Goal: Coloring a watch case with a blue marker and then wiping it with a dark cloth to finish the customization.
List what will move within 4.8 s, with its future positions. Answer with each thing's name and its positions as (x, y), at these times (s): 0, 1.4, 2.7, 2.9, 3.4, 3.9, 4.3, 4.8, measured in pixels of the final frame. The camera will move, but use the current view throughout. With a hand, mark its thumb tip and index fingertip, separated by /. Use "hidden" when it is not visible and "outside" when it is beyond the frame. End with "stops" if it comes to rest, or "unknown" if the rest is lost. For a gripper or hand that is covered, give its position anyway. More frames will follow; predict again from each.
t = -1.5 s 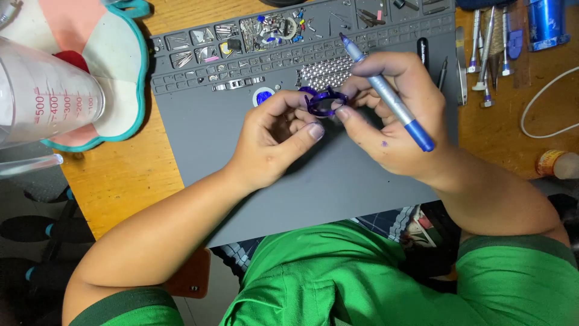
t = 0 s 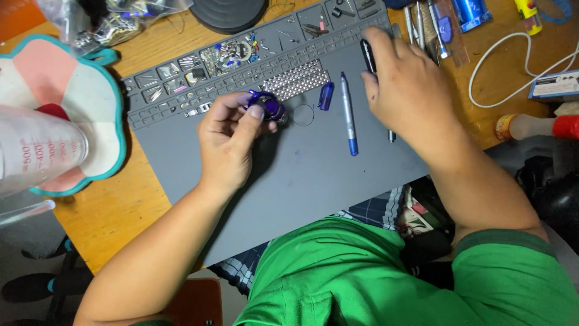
blue-colored watch case: (266, 108) (265, 100) (284, 112) (287, 116) (282, 112) (282, 122) (279, 113) (278, 118)
blue and silver marker: (348, 114) (348, 114) (348, 114) (348, 114) (348, 114) (380, 95) (354, 74) (347, 102)
black brush with pink bristles: (370, 65) (319, 75) (363, 76) (400, 42) (365, 55) stops
left hand: (258, 112)/(253, 102) (255, 108)/(253, 98) (272, 122)/(270, 109) (276, 124)/(275, 112) (269, 121)/(267, 108) (269, 121)/(272, 111) (269, 111)/(269, 104) (272, 115)/(272, 112)
right hand: (369, 77)/(369, 34) (310, 73)/(317, 62) (356, 78)/(371, 62) (417, 24)/(451, 4) (389, 117)/(403, 84) (394, 93)/(374, 72) (335, 92)/(334, 73) (318, 114)/(314, 99)

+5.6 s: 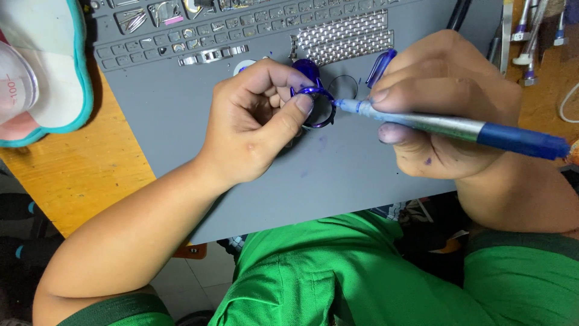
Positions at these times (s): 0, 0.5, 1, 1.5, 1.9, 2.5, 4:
blue and silver marker: (448, 126) (443, 127) (454, 127) (509, 120) (493, 139) (488, 142) (473, 147)
left hand: (307, 100)/(307, 93) (307, 100)/(307, 93) (307, 100)/(309, 91) (304, 98)/(308, 80) (300, 102)/(305, 83) (296, 97)/(299, 76) (294, 97)/(298, 78)
right hand: (385, 125)/(383, 100) (386, 129)/(376, 114) (392, 129)/(383, 112) (448, 131)/(446, 127) (427, 142)/(407, 126) (424, 139)/(404, 123) (423, 147)/(396, 128)

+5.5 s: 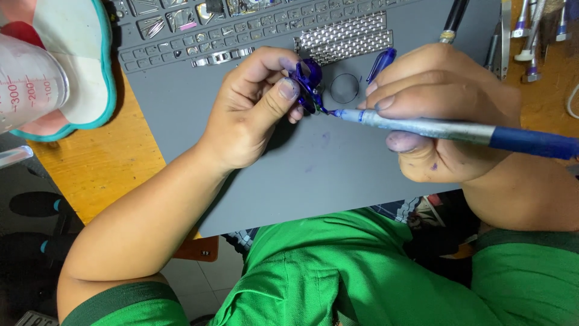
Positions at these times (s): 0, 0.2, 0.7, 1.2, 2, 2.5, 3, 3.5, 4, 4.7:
blue-colored watch case: (308, 91) (308, 90) (307, 88) (308, 88) (308, 87) (306, 86) (302, 80) (301, 78) (303, 79) (306, 84)
blue and silver marker: (455, 130) (459, 131) (459, 134) (459, 131) (446, 138) (455, 136) (442, 134) (438, 125) (435, 124) (437, 118)
left hand: (291, 88)/(298, 70) (290, 85)/(296, 71) (291, 84)/(296, 68) (290, 85)/(297, 67) (291, 83)/(299, 68) (289, 80)/(298, 65) (286, 74)/(301, 65) (284, 69)/(302, 66) (286, 74)/(297, 64) (289, 79)/(297, 64)
right hand: (406, 128)/(388, 115) (407, 132)/(398, 117) (404, 128)/(390, 107) (402, 130)/(392, 107) (401, 140)/(385, 125) (399, 128)/(388, 119) (395, 132)/(386, 109) (388, 132)/(380, 100) (390, 139)/(370, 129) (392, 112)/(380, 98)

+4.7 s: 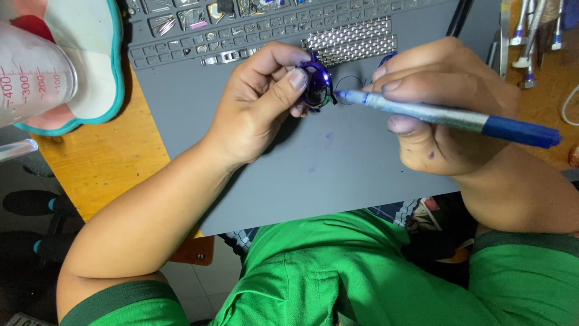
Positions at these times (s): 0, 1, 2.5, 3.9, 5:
right hand: (402, 111)/(390, 98) (399, 118)/(396, 89) (407, 106)/(394, 95) (388, 115)/(391, 92) (390, 113)/(387, 91)

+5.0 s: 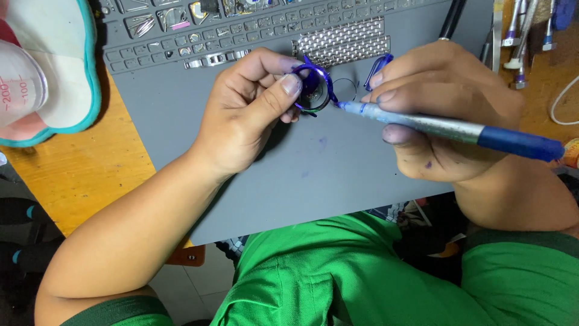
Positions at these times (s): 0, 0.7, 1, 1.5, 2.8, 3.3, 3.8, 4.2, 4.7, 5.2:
blue-colored watch case: (311, 88) (307, 82) (308, 81) (303, 79) (320, 94) stops
blue and silver marker: (449, 128) outside outside (489, 90) (436, 124) (423, 125) (442, 123) (445, 122) (439, 123) (458, 120)
left hand: (293, 83)/(298, 76) (284, 85)/(288, 72) (287, 90)/(284, 69) (290, 102)/(281, 88) (306, 104)/(301, 87) (307, 106)/(303, 90) (303, 102)/(299, 85) (304, 98)/(298, 86) (303, 100)/(297, 88) (300, 98)/(299, 83)

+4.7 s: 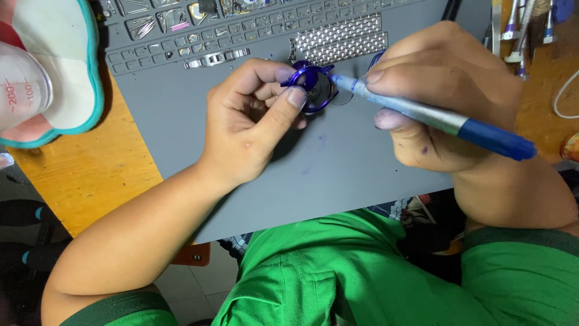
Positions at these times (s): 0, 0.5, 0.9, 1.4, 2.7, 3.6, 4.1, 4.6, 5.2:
blue-colored watch case: (310, 89) (312, 90) (312, 90) (313, 91) (309, 88) (303, 80) (301, 75) stops
blue and silver marker: (432, 115) (450, 112) (448, 114) (454, 111) (456, 111) (435, 122) (424, 123) (436, 114) (437, 111)
left hand: (299, 96)/(293, 84) (297, 94)/(296, 80) (297, 94)/(296, 80) (299, 95)/(297, 80) (294, 89)/(297, 75) (286, 83)/(288, 74) (282, 78)/(290, 69) stops
right hand: (386, 110)/(376, 86) (396, 110)/(385, 81) (393, 117)/(382, 84) (395, 110)/(383, 79) (400, 111)/(386, 82) (384, 118)/(371, 96) (377, 118)/(365, 99) (383, 112)/(375, 83) (382, 110)/(375, 79)

